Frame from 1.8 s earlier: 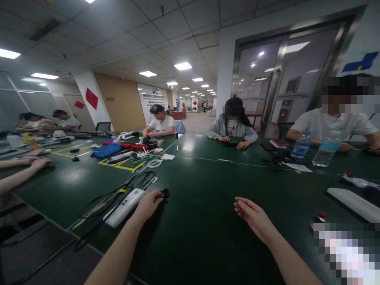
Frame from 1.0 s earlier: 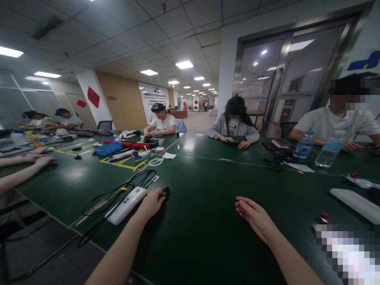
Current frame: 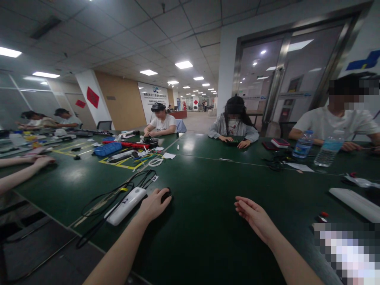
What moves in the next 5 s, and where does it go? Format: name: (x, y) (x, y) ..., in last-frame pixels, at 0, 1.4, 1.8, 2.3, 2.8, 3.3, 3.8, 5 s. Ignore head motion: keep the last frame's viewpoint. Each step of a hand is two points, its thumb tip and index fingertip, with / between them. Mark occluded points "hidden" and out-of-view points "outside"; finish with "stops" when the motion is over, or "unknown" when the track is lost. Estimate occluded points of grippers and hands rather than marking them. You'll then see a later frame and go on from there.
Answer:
left hand: (169, 198)/(170, 191) (155, 185)/(154, 187) (157, 187)/(156, 185) (166, 187)/(167, 188) (159, 193)/(161, 191) (160, 194)/(160, 193) (161, 196)/(160, 195) (158, 197)/(158, 191)

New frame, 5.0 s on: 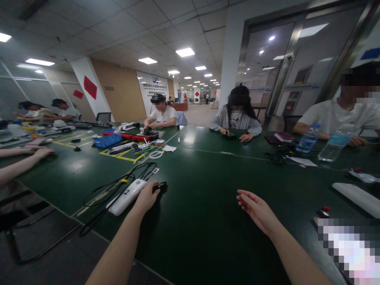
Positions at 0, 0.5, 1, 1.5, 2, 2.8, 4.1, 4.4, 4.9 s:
black wireless mouse: (160, 188) (172, 187) (232, 203) (230, 202) (230, 201) (228, 200) stops
small USB receiver: hidden hidden hidden hidden hidden hidden (253, 189) (252, 189) (237, 193)
left hand: (159, 190)/(159, 183) (170, 191)/(170, 180) (230, 211)/(232, 194) (227, 209)/(229, 194) (225, 206)/(227, 192) (225, 206)/(227, 192) (228, 206)/(228, 193) (226, 200)/(225, 192) (227, 205)/(230, 194)
right hand: (244, 195)/(239, 191) (244, 195)/(239, 192) (251, 191)/(247, 190) (249, 194)/(244, 191) (237, 209)/(233, 198) (236, 205)/(233, 199) (257, 190)/(253, 188) (256, 190)/(252, 188) (240, 197)/(238, 192)

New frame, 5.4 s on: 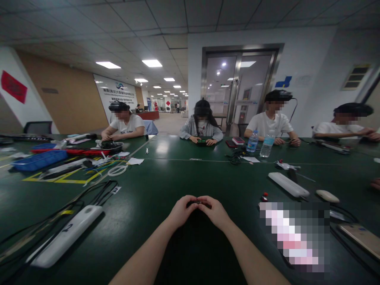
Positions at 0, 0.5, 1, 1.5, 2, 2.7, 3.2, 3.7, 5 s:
black wireless mouse: (194, 203) (193, 205) (128, 205) (121, 206) stops
left hand: (197, 204)/(199, 201) (194, 208)/(196, 205) (127, 206)/(127, 203) (119, 206)/(120, 203) (118, 205)/(120, 202) (117, 205)/(117, 203) (117, 205)/(115, 204) (117, 204)/(116, 204) (120, 204)/(118, 203)
right hand: (199, 206)/(196, 199) (205, 198)/(202, 195) (209, 195)/(205, 194) stops

